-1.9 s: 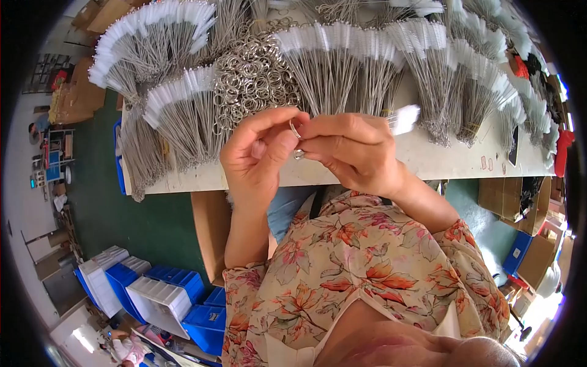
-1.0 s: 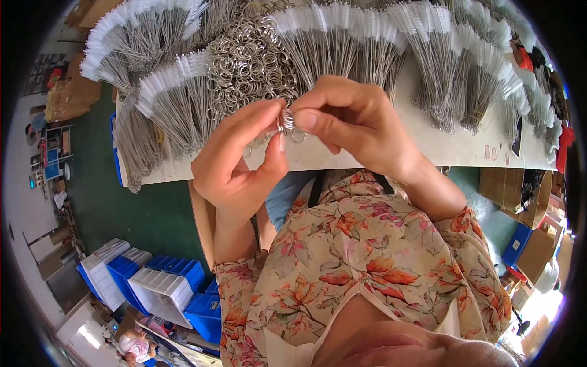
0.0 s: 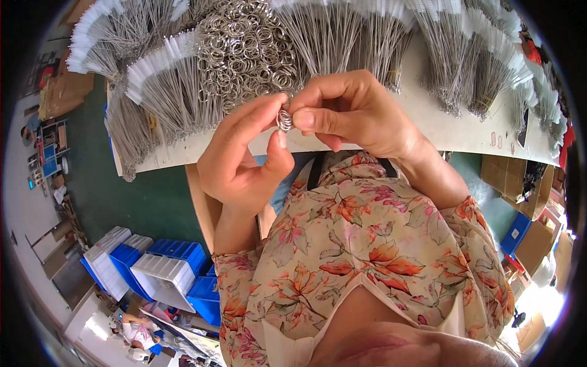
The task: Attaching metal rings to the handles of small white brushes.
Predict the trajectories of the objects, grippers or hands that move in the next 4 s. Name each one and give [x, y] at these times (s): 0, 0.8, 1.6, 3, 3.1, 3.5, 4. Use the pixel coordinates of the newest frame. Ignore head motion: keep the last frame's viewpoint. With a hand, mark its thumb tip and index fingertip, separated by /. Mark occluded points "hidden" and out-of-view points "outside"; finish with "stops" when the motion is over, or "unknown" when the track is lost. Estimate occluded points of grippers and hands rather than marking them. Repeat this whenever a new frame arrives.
metal split ring: [281, 119] [278, 104] [309, 150] stops
bunch of white wire brushes: [289, 120] [290, 118] [376, 122] stops
small bunch of thin white brushes: hidden hidden [179, 61] [102, 116] [97, 120] [101, 119] [77, 133]
left hand: [279, 128]/[273, 100] [275, 113]/[273, 85] [194, 67]/[189, 72] [113, 120]/[115, 125] [109, 121]/[112, 126] [115, 116]/[116, 121] [92, 126]/[90, 121]
right hand: [299, 118]/[295, 126] [303, 121]/[300, 116] [337, 3]/[341, 2] [466, 32]/[465, 37] [515, 49]/[509, 50] [525, 88]/[518, 89] [515, 87]/[514, 90]

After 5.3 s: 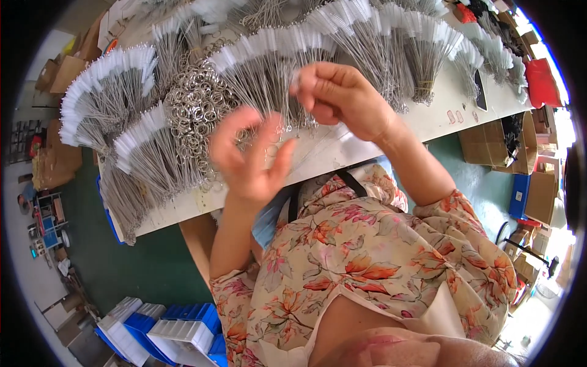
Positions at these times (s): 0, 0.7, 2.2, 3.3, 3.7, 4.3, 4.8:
metal split ring: hidden [273, 176] [252, 142] [240, 160] [222, 206] [178, 263] [227, 232]
bunch of white wire brushes: [335, 138] [335, 138] [261, 155] [250, 167] [246, 201] [213, 253] [221, 250]
small bunch of thin white brushes: [316, 103] [420, 125] [314, 136] [260, 156] [233, 192] [207, 261] [215, 264]
left hand: [292, 140]/[268, 112] [275, 173]/[263, 167] [242, 149]/[242, 119] [230, 156]/[234, 143] [213, 194]/[217, 185] [171, 263]/[175, 254] [234, 234]/[226, 225]
right hand: [308, 80]/[298, 93] [380, 142]/[376, 140] [275, 152]/[273, 145] [261, 154]/[256, 152] [237, 191]/[231, 186] [204, 249]/[196, 244] [225, 209]/[234, 211]

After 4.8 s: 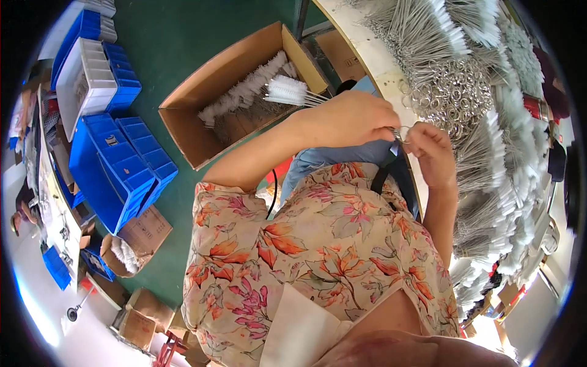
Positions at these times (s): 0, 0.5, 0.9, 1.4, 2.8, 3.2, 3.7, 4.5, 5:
metal split ring: [404, 134] [361, 131] hidden hidden hidden hidden hidden hidden hidden
bunch of white wire brushes: [303, 95] [300, 87] [236, 104] hidden hidden hidden hidden hidden hidden
bunch of white wire brushes: hidden hidden hidden hidden hidden [505, 40] [450, 17] [534, 151] [469, 188]
left hand: [390, 138]/[398, 126] [344, 130]/[345, 120] [246, 125]/[248, 119] outside unknown
right hand: [420, 129]/[413, 136] [376, 133]/[370, 140] [394, 142]/[386, 141] [514, 162]/[509, 156] [514, 192]/[513, 193] [530, 201]/[528, 199] [511, 215]/[511, 219] [550, 209]/[547, 197] [502, 177]/[500, 167]

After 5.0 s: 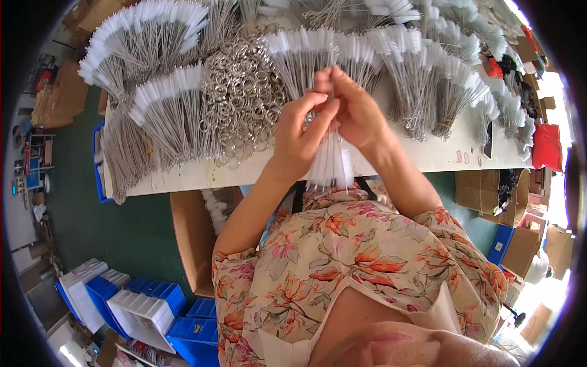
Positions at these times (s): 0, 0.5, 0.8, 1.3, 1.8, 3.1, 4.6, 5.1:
metal split ring: hidden hidden hidden [298, 134] [314, 149] [296, 139] [305, 141] [302, 140]
bunch of white wire brushes: [331, 138] [326, 164] [376, 178] [359, 162] [336, 160] [334, 155] [313, 144] [308, 152]
left hand: [330, 121]/[326, 107] [318, 167]/[313, 140] [299, 140]/[296, 132] [295, 123]/[290, 112] [314, 151]/[305, 146] [293, 138]/[290, 135] [300, 145]/[302, 120] [291, 146]/[298, 120]
right hand: [343, 69]/[327, 72] [319, 155]/[317, 161] [351, 159]/[349, 167] [339, 146]/[342, 152] [328, 143]/[326, 152] [330, 148]/[328, 145] [320, 139]/[314, 139] [320, 150]/[313, 150]

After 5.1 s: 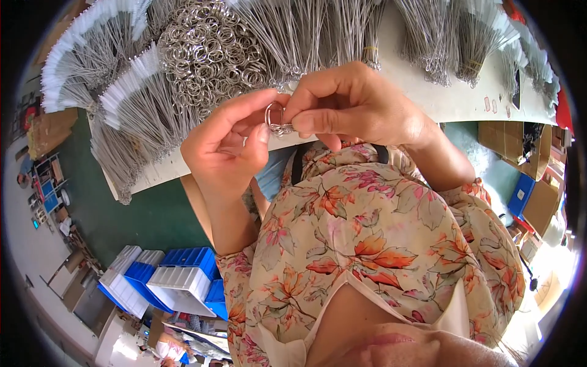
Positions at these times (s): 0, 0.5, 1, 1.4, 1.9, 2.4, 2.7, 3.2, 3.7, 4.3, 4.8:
metal split ring: [275, 116] [268, 108] [270, 108] [271, 111] [292, 132] [283, 137] stops
bunch of white wire brushes: [288, 128] [282, 114] [280, 111] [287, 123] [360, 100] [348, 106] stops
small bunch of thin white brushes: hidden hidden hidden hidden hidden [127, 85] [80, 151] [92, 163] [81, 160] [55, 150] [201, 15]
left hand: [264, 125]/[263, 91] [263, 120]/[262, 86] [267, 119]/[255, 86] [262, 117]/[258, 89] [152, 91]/[146, 97] [135, 91]/[132, 95] [93, 152]/[91, 156] [102, 160]/[102, 167] [94, 163]/[94, 166] [60, 153]/[60, 146] [224, 38]/[236, 19]
right hand: [300, 128]/[293, 126] [290, 118]/[286, 121] [288, 107]/[283, 106] [298, 125]/[293, 127] [313, 116]/[304, 111] outside outside [434, 4]/[439, 5] unknown

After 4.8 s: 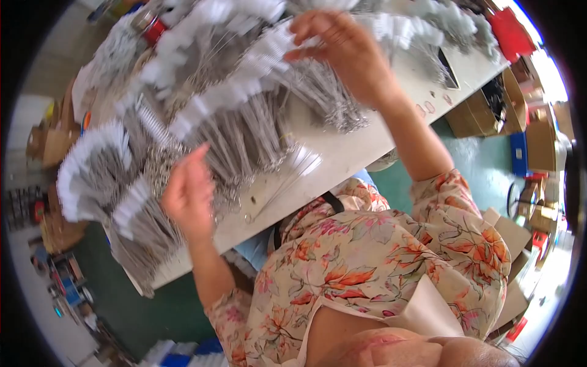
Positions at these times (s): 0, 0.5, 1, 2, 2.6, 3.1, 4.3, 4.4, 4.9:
metal split ring: [249, 218] hidden hidden [242, 210] [234, 204] [224, 201] [200, 176] [201, 175] [212, 133]
bunch of white wire brushes: [288, 180] [288, 180] [288, 180] [308, 175] [250, 212] [231, 213] [220, 203] [223, 203] [238, 192]
small bunch of thin white brushes: [176, 151] [258, 194] [280, 173] [316, 170] [254, 198] [233, 208] [243, 173] [246, 174] [255, 170]
left hand: [193, 165]/[197, 149] [251, 161]/[241, 155] [266, 204]/[224, 151] [244, 214]/[243, 209] [233, 214]/[208, 193] [216, 210]/[197, 188] [183, 183]/[193, 175] [183, 182]/[193, 173] [218, 186]/[219, 172]
right hand: [329, 23]/[308, 29] [248, 120]/[235, 133] [245, 193]/[245, 194] [272, 212]/[269, 208] [253, 200]/[252, 203] [232, 204]/[233, 201] [220, 184]/[215, 179] [220, 186]/[214, 178] [210, 167]/[229, 166]

